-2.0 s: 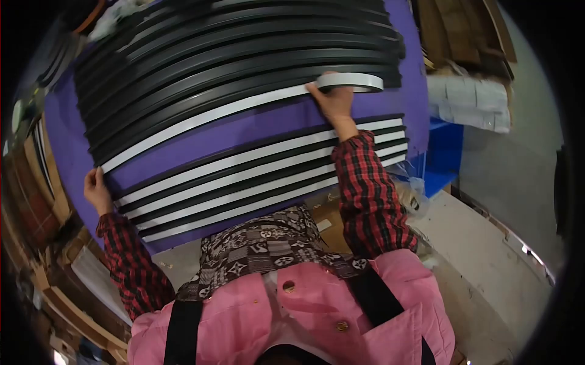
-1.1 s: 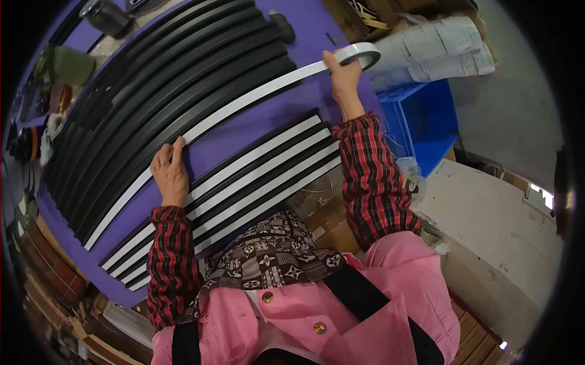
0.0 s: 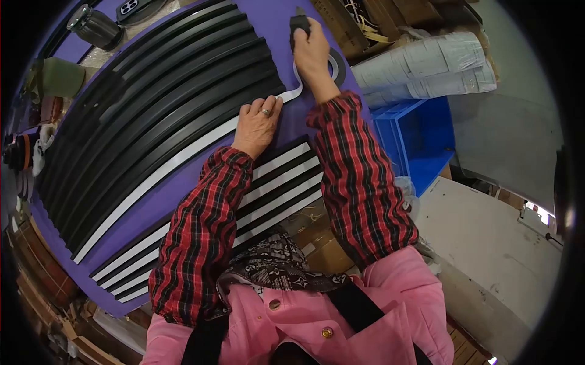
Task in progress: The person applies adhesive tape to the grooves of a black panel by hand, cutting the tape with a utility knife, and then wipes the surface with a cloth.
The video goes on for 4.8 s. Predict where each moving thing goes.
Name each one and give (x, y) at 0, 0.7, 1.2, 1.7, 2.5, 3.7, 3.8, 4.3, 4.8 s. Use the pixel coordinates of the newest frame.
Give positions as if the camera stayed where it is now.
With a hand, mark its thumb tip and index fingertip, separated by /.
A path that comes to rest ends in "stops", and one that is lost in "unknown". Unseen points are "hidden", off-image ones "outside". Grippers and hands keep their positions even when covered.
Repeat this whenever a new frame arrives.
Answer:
small white-backed tape roll: (327, 69) (327, 69) (320, 66) (242, 106) (182, 149) (165, 152) (148, 150) (331, 56) (323, 44)
black utility knife: (300, 27) (302, 72) (274, 38) (274, 38) (274, 38) (274, 38) (274, 38) (274, 38) (276, 30)
long black plastic strip: (169, 166) (169, 166) (169, 166) (161, 168) (166, 213) stops
left hand: (271, 117)/(280, 99) (274, 116)/(280, 99) (274, 120)/(284, 100) (145, 164)/(142, 160) (77, 256)/(77, 251) (147, 172)/(143, 164) (165, 159)/(163, 144) (164, 162)/(170, 139) (240, 107)/(250, 91)
right hand: (292, 33)/(301, 24) (299, 82)/(304, 67) (291, 77)/(310, 72) (255, 94)/(253, 77) (199, 107)/(193, 99) (163, 146)/(169, 127) (162, 136)/(171, 119) (296, 62)/(309, 68) (274, 32)/(286, 21)

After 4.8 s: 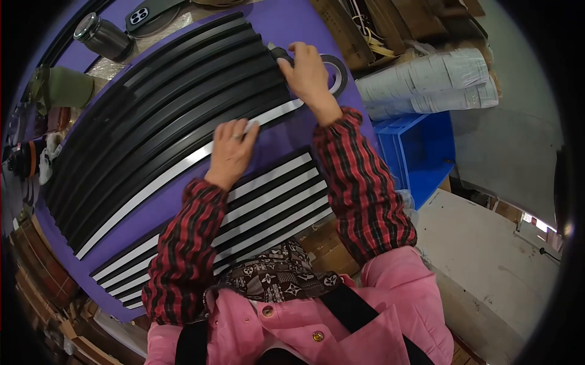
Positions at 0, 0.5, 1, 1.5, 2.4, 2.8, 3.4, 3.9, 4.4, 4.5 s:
small white-backed tape roll: (329, 76) (329, 76) (329, 76) (329, 76) (166, 159) (121, 196) (209, 119) (203, 130) (285, 92) (331, 77)
black utility knife: (282, 57) (323, 50) (293, 113) (281, 41) stops
long black plastic strip: (178, 168) (178, 168) (178, 168) (178, 168) (180, 183) (197, 191) stops
left hand: (247, 138)/(256, 124) (272, 124)/(283, 111) (270, 122)/(280, 108) (272, 123)/(282, 108) (133, 203)/(132, 206) (105, 233)/(107, 228) (71, 242)/(73, 242) (69, 236)/(67, 237) (172, 162)/(177, 143) (174, 161)/(180, 140)
right hand: (281, 61)/(293, 48) (324, 48)/(321, 41) (291, 116)/(302, 118) (293, 53)/(308, 44) (163, 157)/(160, 150) (117, 191)/(110, 178) (181, 135)/(194, 126) (173, 142)/(183, 129) (283, 73)/(281, 72) (310, 65)/(310, 69)

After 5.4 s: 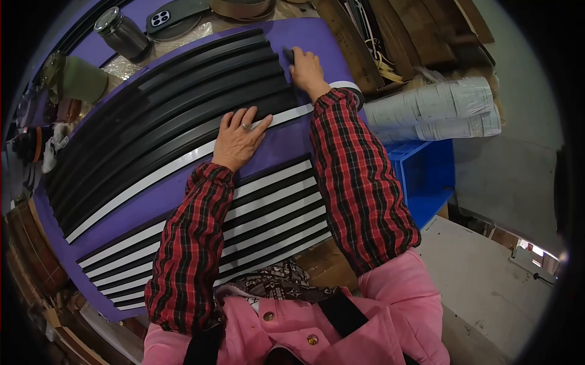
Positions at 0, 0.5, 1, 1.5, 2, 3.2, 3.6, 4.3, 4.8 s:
small white-backed tape roll: (346, 94) (346, 94) (346, 94) (338, 88) (251, 114) (210, 123) (212, 126) (316, 85) (335, 82)
black utility knife: (290, 57) (303, 117) (288, 51) (296, 56) stops
long black plastic strip: (174, 166) (174, 166) (174, 166) (174, 166) (174, 167) (191, 192) stops
left hand: (261, 133)/(270, 118) (260, 132)/(269, 119) (258, 131)/(268, 117) (258, 130)/(268, 118) (130, 192)/(127, 191) (64, 227)/(65, 226) (63, 225)/(66, 226) (176, 158)/(184, 136) (174, 158)/(187, 132)
right hand: (288, 60)/(295, 46) (300, 123)/(308, 116) (288, 61)/(300, 48) (321, 77)/(319, 71) (233, 144)/(242, 132) (180, 134)/(192, 123) (177, 134)/(195, 120) (315, 77)/(317, 71) (304, 82)/(315, 83)

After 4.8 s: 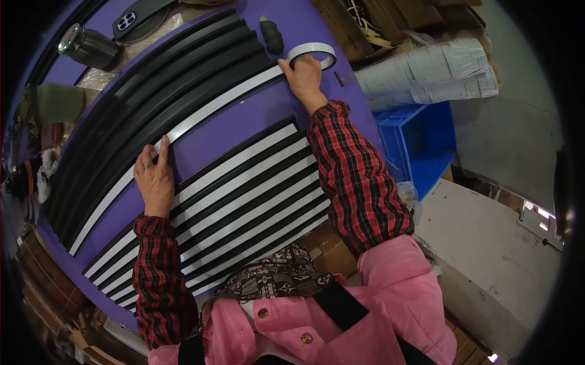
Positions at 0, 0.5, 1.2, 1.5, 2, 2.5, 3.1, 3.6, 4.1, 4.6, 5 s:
small white-backed tape roll: (312, 57) (316, 54) (316, 54) (316, 54) (316, 54) (203, 129) (163, 123) (190, 92) (196, 89) (200, 93) (186, 96)
black utility knife: (271, 36) (266, 28) (282, 76) (262, 12) (256, 23) stops
long black plastic strip: (161, 144) (161, 144) (161, 144) (161, 144) (161, 144) (155, 154) (183, 172) stops
left hand: (159, 165)/(166, 138) (231, 102)/(236, 82) (231, 103)/(238, 87) (230, 102)/(237, 88) (231, 103)/(239, 88) (111, 180)/(110, 178) (78, 255)/(79, 249) (63, 245)/(64, 245) (66, 239)/(68, 239) (62, 230)/(60, 230) (168, 130)/(169, 110)
right hand: (279, 63)/(291, 62) (264, 31)/(278, 21) (281, 84)/(289, 81) (260, 22)/(270, 9) (292, 36)/(288, 36) (211, 94)/(191, 91) (164, 110)/(150, 90) (168, 108)/(167, 85) (166, 111)/(179, 100) (168, 109)/(177, 95) (170, 88)/(170, 74)

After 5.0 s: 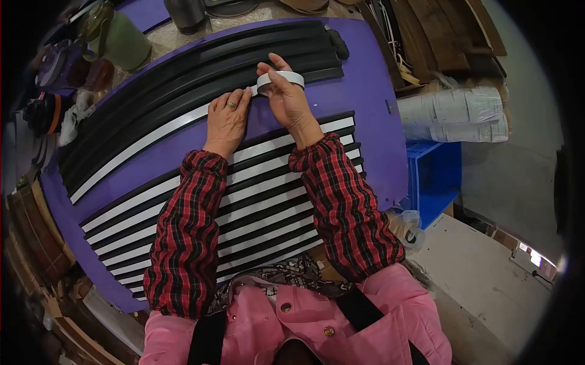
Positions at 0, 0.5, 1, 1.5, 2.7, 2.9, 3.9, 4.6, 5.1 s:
small white-backed tape roll: (281, 83) (280, 75) (280, 75) (280, 75) (326, 231) (334, 273) hidden hidden hidden
black utility knife: (338, 44) (338, 44) (341, 46) (272, 111) (354, 246) (347, 282) (362, 259) (369, 125) (372, 133)
left hand: (244, 110)/(251, 91) (244, 110)/(260, 88) (242, 111)/(261, 89) (246, 112)/(255, 91) (245, 107)/(255, 97) (234, 127)/(238, 114) (258, 279)/(262, 274) (167, 252)/(164, 243) unknown
right hand: (271, 71)/(270, 59) (326, 47)/(325, 47) (339, 53)/(348, 40) (268, 117)/(278, 104) (339, 252)/(343, 246) (341, 287)/(345, 276) (357, 262)/(364, 245) (364, 127)/(376, 112) (378, 190)/(389, 178)

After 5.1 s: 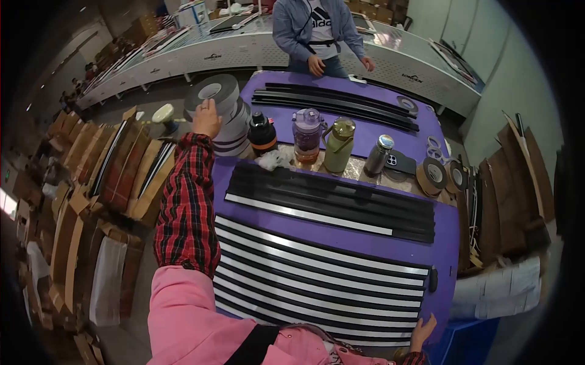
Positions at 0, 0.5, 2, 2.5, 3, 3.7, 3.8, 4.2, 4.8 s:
large white-backed foam tape roll: (212, 93) (212, 92) (210, 93) (211, 93) (201, 85) (337, 268) (359, 270) (410, 300) (424, 326)
left hand: (219, 117)/(212, 100) (214, 110)/(216, 97) (219, 109)/(221, 93) (219, 103)/(218, 91) (206, 99)/(206, 83) (295, 281)/(312, 274) (304, 283)/(311, 274) (389, 311)/(394, 290) (378, 334)/(381, 321)
right hand: (421, 321)/(432, 314) (379, 344)/(385, 339) (351, 328)/(354, 323) (351, 327)/(354, 323) (348, 324)/(351, 320) (351, 291)/(338, 265) (328, 302)/(355, 267) (367, 323)/(395, 302) (384, 332)/(404, 316)

